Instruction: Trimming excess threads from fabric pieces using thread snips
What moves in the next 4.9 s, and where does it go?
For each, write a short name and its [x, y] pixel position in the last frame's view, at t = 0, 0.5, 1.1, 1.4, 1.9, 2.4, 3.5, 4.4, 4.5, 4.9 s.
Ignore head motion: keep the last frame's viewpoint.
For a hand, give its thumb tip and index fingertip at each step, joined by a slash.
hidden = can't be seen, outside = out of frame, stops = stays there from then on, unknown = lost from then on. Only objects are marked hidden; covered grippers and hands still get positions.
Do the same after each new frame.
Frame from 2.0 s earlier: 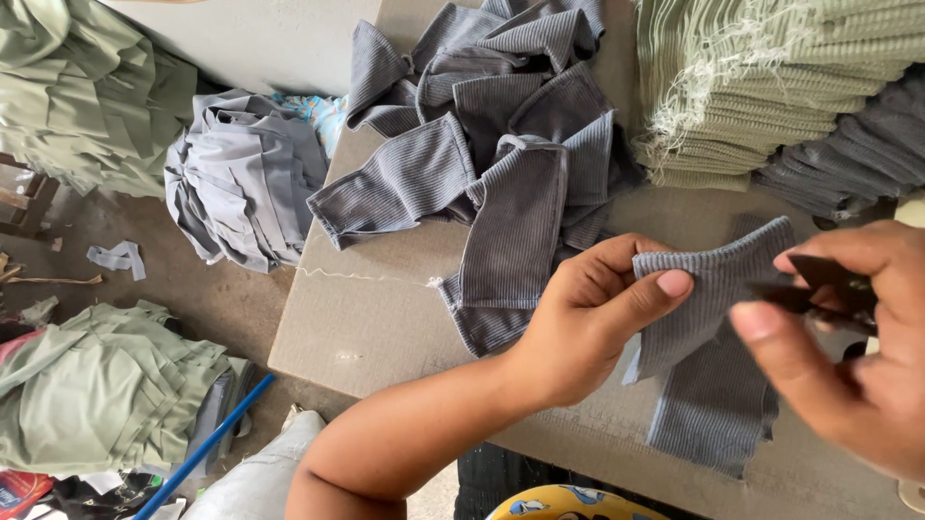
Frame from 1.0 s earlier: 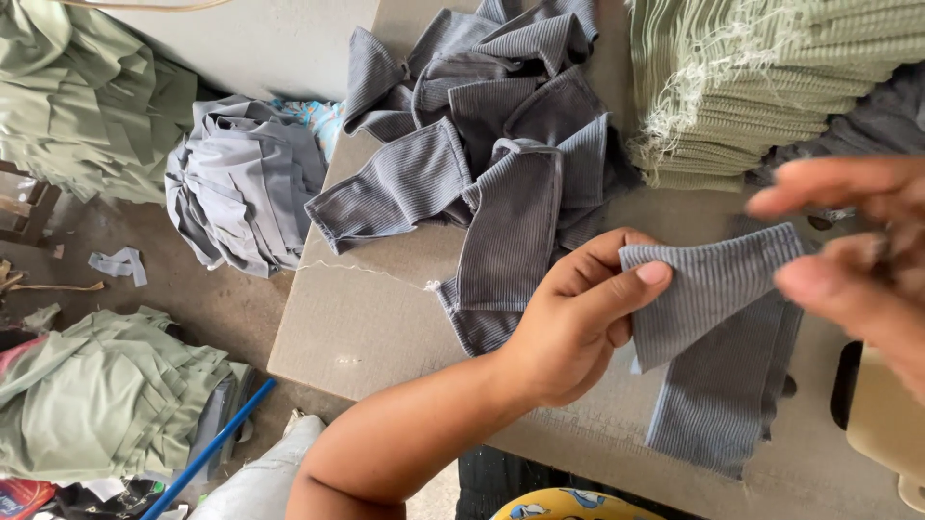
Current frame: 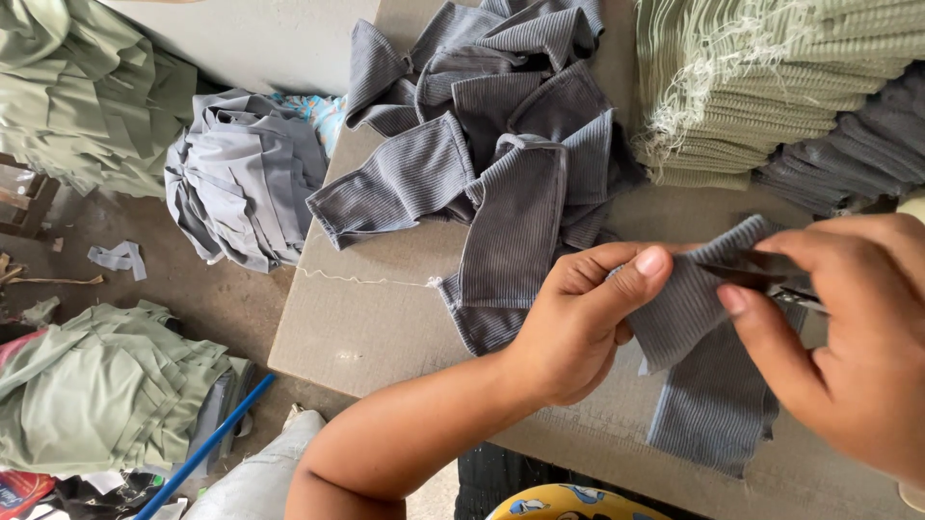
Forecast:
black thread snips: [766, 279] [837, 330] [799, 360] [778, 376] [771, 329] [766, 289] hidden [770, 282] [824, 296] [772, 359]
gray ribbed fabric cuff: [691, 296] [696, 294] [711, 304] [697, 312] [717, 308] [703, 307] [716, 312] [693, 303] [695, 302] [693, 314]
left hand: [663, 258]/[708, 253] [661, 257]/[710, 255] [671, 266]/[724, 267] [665, 264]/[719, 268] [680, 280]/[739, 272] [661, 261]/[730, 259] [654, 256]/[728, 273] [675, 279]/[709, 263] [675, 282]/[709, 266] [687, 294]/[720, 274]
right hand: [742, 283]/[773, 242] [740, 304]/[784, 257] [864, 268]/[868, 285] [741, 315]/[724, 273] [865, 264]/[856, 252] [754, 299]/[777, 263] unknown

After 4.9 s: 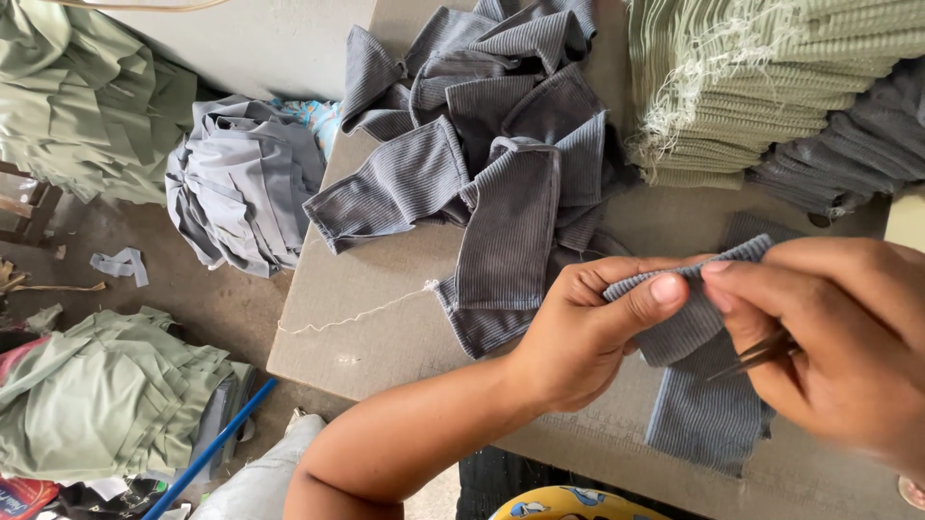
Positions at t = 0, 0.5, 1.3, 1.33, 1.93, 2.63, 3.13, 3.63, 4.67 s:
black thread snips: [763, 354] [809, 282] [824, 313] [824, 315] [837, 341] [813, 355] [767, 345] [798, 334] [859, 312]
gray ribbed fabric cuff: [685, 311] [690, 304] [689, 302] [690, 302] [684, 303] [681, 301] [680, 307] [689, 296] [683, 289]
left hand: [679, 291]/[712, 271] [662, 271]/[698, 259] [664, 277]/[701, 264] [665, 278]/[700, 265] [661, 275]/[697, 266] [656, 268]/[675, 276] [657, 268]/[672, 281] [658, 273]/[681, 283] [656, 270]/[683, 262]
right hand: [727, 288]/[718, 268] [758, 290]/[804, 238] [775, 298]/[811, 246] [766, 302]/[795, 252] [768, 274]/[774, 237] [753, 287]/[760, 258] [746, 284]/[739, 258] [844, 267]/[827, 261] [782, 297]/[810, 250]

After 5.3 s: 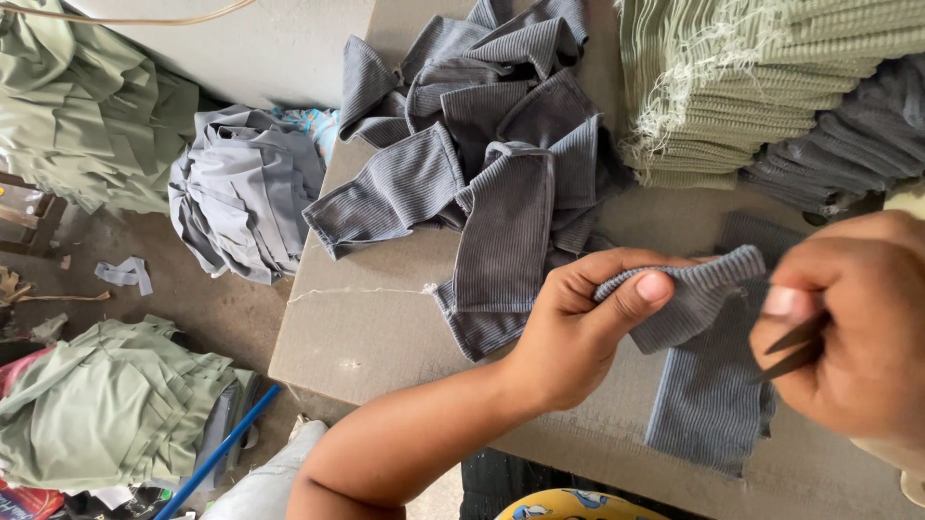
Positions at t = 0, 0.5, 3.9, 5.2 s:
black thread snips: [795, 348] hidden [862, 461] [680, 379]
gray ribbed fabric cuff: [685, 296] [704, 319] hidden [731, 417]
gray ribbed fabric cuff: hidden hidden [704, 412] [622, 362]
left hand: [665, 283]/[696, 273] [674, 290]/[704, 284] [693, 258]/[698, 187] [613, 478]/[584, 302]

